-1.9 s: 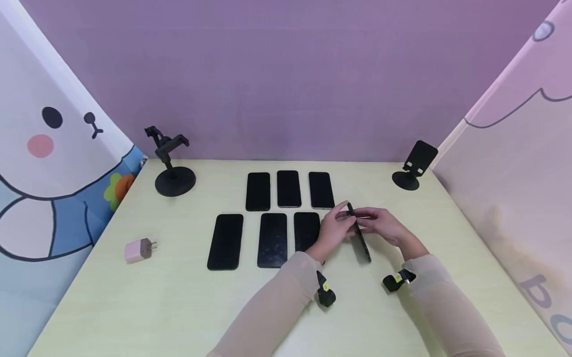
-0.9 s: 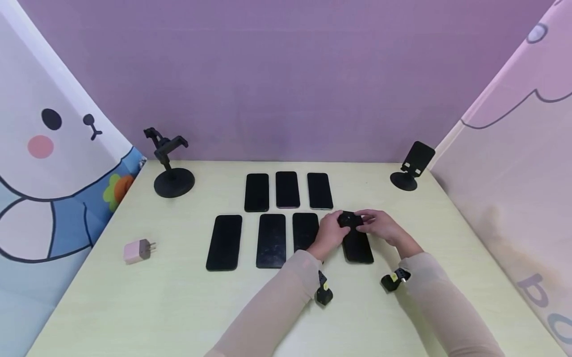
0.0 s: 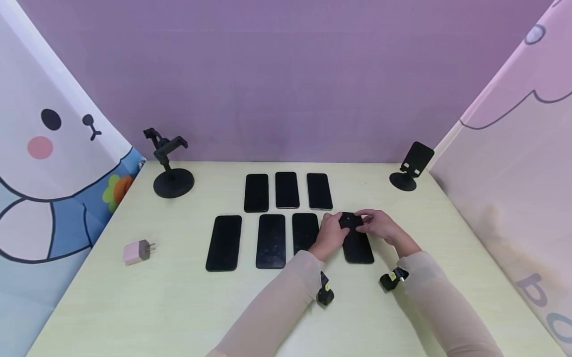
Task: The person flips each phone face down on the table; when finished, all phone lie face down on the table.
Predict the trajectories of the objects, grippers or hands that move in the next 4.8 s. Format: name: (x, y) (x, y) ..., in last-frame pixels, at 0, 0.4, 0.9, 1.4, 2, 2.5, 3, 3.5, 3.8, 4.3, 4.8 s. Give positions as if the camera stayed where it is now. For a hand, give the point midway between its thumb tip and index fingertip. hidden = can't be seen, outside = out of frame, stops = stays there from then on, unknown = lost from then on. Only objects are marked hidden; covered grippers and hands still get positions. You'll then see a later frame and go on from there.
left hand: (344, 220) (343, 220) (305, 210) (296, 216) (299, 221) (298, 224) (299, 222) (307, 218) (309, 214) (309, 210) (303, 216)
right hand: (354, 223) (356, 219) (338, 214) (318, 220) (314, 224) (315, 223) (315, 217) (315, 213) (315, 211) (313, 213) (312, 221)

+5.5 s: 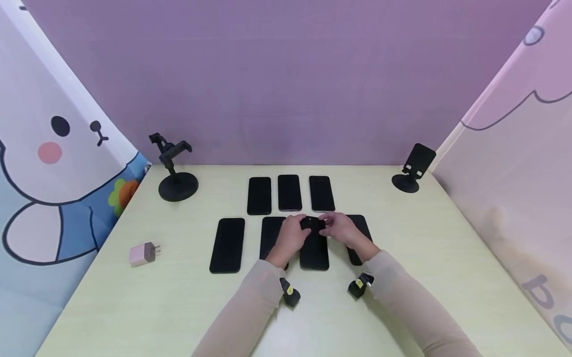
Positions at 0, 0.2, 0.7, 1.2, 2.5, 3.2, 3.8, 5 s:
left hand: (306, 222) (306, 223) (305, 224) (284, 219) (265, 223) (268, 222) (275, 218) (271, 211)
right hand: (319, 226) (318, 226) (318, 226) (308, 220) (277, 223) (279, 218) (280, 213) (276, 217)

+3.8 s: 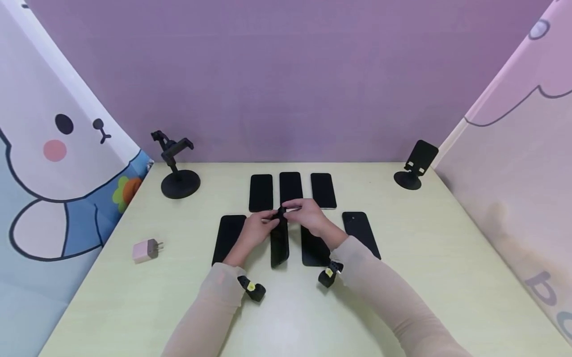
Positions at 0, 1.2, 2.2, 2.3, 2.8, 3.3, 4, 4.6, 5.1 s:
left hand: (276, 215) (273, 208) (267, 221) (268, 221) (260, 220) (218, 220) (223, 223) (225, 223) (229, 220)
right hand: (282, 211) (277, 214) (277, 221) (277, 221) (272, 219) (237, 222) (235, 224) (238, 221) (238, 215)

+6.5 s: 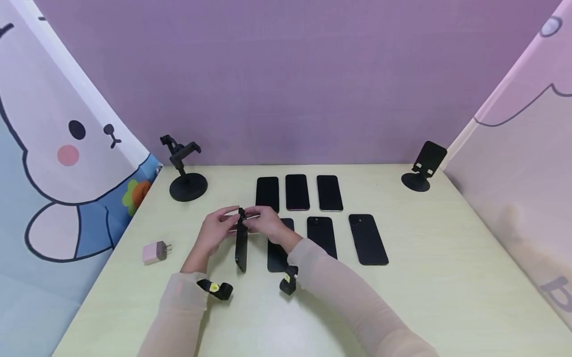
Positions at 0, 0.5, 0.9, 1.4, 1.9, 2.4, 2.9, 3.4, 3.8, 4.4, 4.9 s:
left hand: (236, 211) (233, 213) (228, 217) (227, 223) (228, 225) (250, 200) (258, 203) stops
right hand: (240, 218) (239, 223) (240, 224) (240, 226) (239, 227) (265, 200) (266, 201) (267, 201) (267, 201) (268, 200) (269, 196)

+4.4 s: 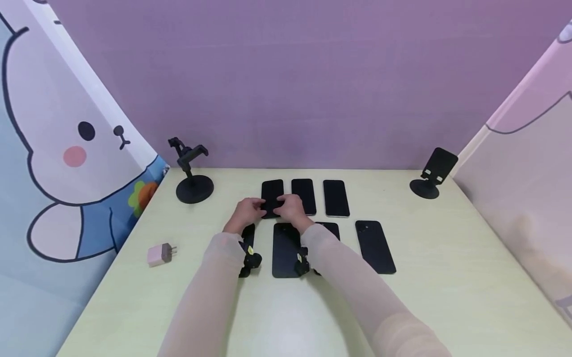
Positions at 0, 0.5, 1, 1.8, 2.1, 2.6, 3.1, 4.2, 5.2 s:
left hand: (263, 206) (265, 205) (271, 200) (270, 192) (267, 191) (261, 196) (258, 202) (272, 196) (295, 205)
right hand: (273, 204) (275, 200) (276, 194) (271, 195) (270, 198) (269, 203) (267, 205) (281, 200) (304, 204)

